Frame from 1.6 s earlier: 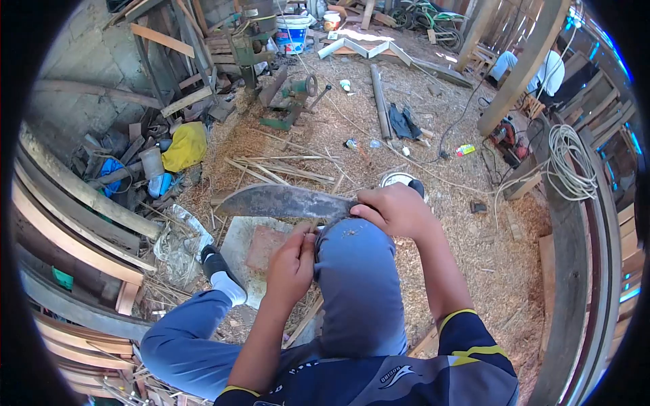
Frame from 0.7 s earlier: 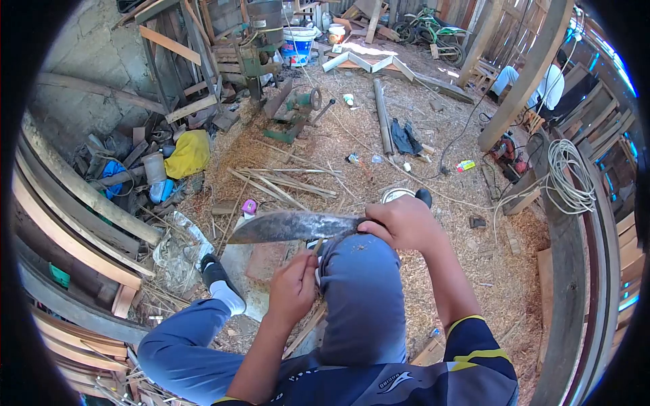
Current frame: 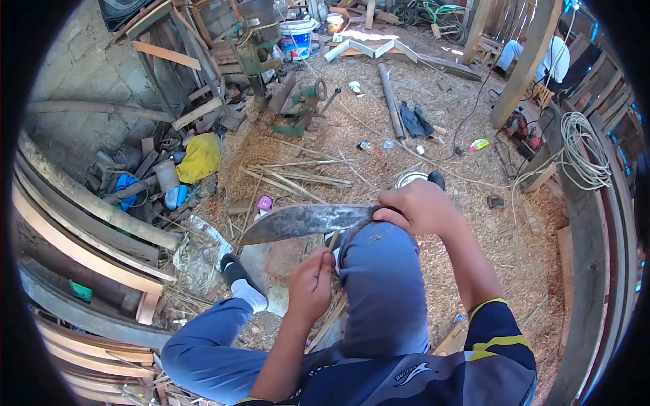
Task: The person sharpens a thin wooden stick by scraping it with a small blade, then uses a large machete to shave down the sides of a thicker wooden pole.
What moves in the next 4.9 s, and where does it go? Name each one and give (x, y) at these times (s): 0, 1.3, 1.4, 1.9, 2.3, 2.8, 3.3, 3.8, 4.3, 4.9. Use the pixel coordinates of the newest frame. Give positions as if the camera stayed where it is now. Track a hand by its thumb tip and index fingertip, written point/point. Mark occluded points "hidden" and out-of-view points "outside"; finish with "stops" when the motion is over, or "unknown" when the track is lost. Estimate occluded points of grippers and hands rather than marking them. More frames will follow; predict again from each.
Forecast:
machete with black handle: (330, 218) (347, 208) (346, 210) (350, 208) (358, 201) (373, 153) (296, 135) (177, 138) (200, 165) (195, 171)
thin wooden stick: (323, 259) (334, 256) (343, 246) (348, 244) (319, 275) (294, 261) (249, 308) (205, 260) (212, 265) (216, 256)
left hand: (327, 258)/(330, 266) (339, 255)/(338, 251) (351, 236)/(349, 233) (356, 232)/(355, 227) (326, 267)/(325, 264) (292, 249)/(305, 252) (237, 282)/(255, 301) (189, 196)/(204, 205) (198, 210)/(209, 220) (209, 214)/(221, 220)
right hand: (375, 217)/(391, 212) (390, 214)/(402, 214) (389, 215)/(403, 213) (392, 216)/(406, 215) (400, 211)/(408, 211) (405, 207)/(412, 198) (376, 238)/(417, 209) (228, 158)/(241, 141) (243, 162)/(250, 150) (240, 171)/(252, 158)

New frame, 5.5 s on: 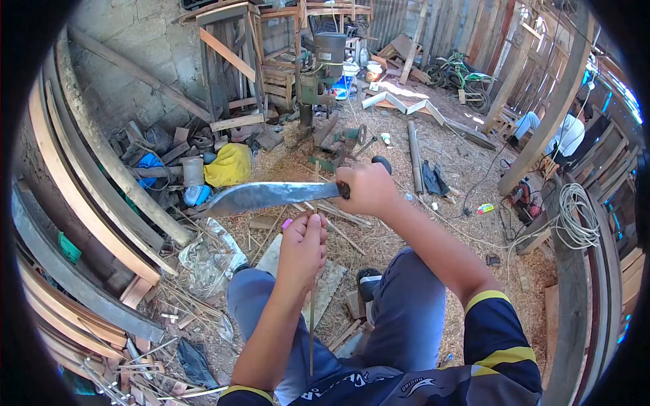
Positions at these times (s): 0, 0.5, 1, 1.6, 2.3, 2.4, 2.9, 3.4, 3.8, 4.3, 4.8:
machete with black handle: (295, 193) (315, 162) (324, 154) (313, 179) (341, 124) (348, 120) (358, 117) (301, 208) (335, 134) (344, 130) (300, 208)
thin wooden stick: (313, 259) (314, 262) (315, 255) (314, 258) (322, 256) (325, 255) (323, 249) (320, 255) (317, 260) (321, 264) (318, 259)
left hand: (317, 215)/(325, 223) (321, 219)/(328, 227) (322, 227)/(330, 234) (322, 231)/(328, 237) (322, 230)/(334, 240) (325, 231)/(338, 239) (322, 225)/(333, 229) (318, 223)/(331, 235) (315, 227)/(327, 239) (318, 228)/(329, 241) (313, 223)/(324, 237)
right hand: (339, 192)/(348, 184) (350, 182)/(358, 177) (359, 180)/(366, 174) (358, 193)/(365, 186) (352, 177)/(356, 185) (349, 176)/(349, 180) (355, 166)/(355, 181) (333, 222)/(360, 204) (358, 172)/(374, 172) (364, 162)/(382, 170) (331, 218)/(360, 199)

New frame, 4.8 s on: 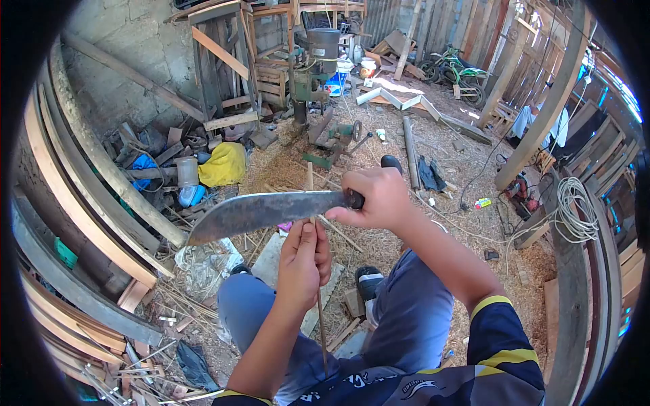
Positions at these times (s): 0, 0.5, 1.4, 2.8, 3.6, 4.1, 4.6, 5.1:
machete with black handle: (295, 206) (307, 183) (316, 171) (310, 180) (324, 123) (376, 95) (386, 201) (392, 237)
thin wooden stick: (315, 259) (318, 258) (318, 262) (317, 261) (327, 265) (344, 255) (372, 235) (393, 234)
left hand: (308, 222)/(321, 235) (313, 226)/(322, 239) (312, 226)/(320, 243) (315, 229)/(326, 240) (321, 232)/(336, 234) (347, 247)/(353, 250) (374, 232)/(381, 239) (385, 249)/(384, 259)
right hand: (327, 216)/(357, 196) (338, 200)/(366, 184) (342, 194)/(376, 183) (340, 196)/(367, 184) (333, 181)/(340, 183) (376, 148)/(383, 167) (425, 222)/(427, 228) (431, 244)/(432, 239)

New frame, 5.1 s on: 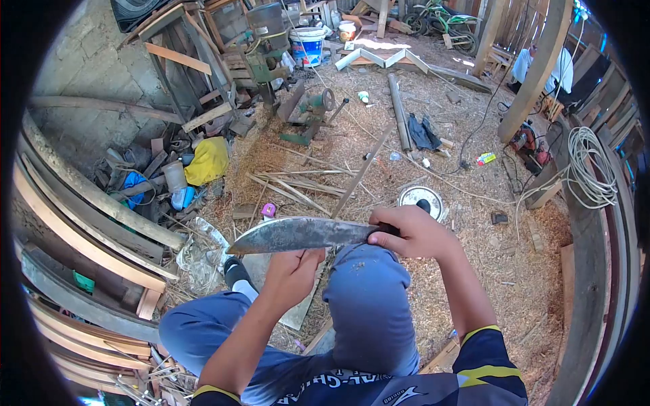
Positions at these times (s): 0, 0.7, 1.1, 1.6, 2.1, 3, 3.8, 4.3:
machete with black handle: (320, 233) (313, 259) (316, 254) (302, 267) (289, 266) (303, 264) (313, 257) (321, 253)
thin wooden stick: (327, 227) (328, 243) (326, 247) (316, 250) (307, 250) (323, 247) (328, 249) (328, 263)
left hand: (316, 248)/(318, 258) (313, 261)/(320, 257) (307, 274)/(315, 282) (302, 277)/(311, 284) (296, 276)/(304, 281) (307, 278)/(316, 285) (312, 276)/(316, 283) (317, 281)/(320, 289)
right hand: (371, 239)/(379, 230) (351, 243)/(374, 234) (355, 244)/(376, 236) (339, 250)/(365, 235) (322, 255)/(350, 239) (337, 253)/(364, 240) (350, 250)/(374, 239) (359, 247)/(379, 239)

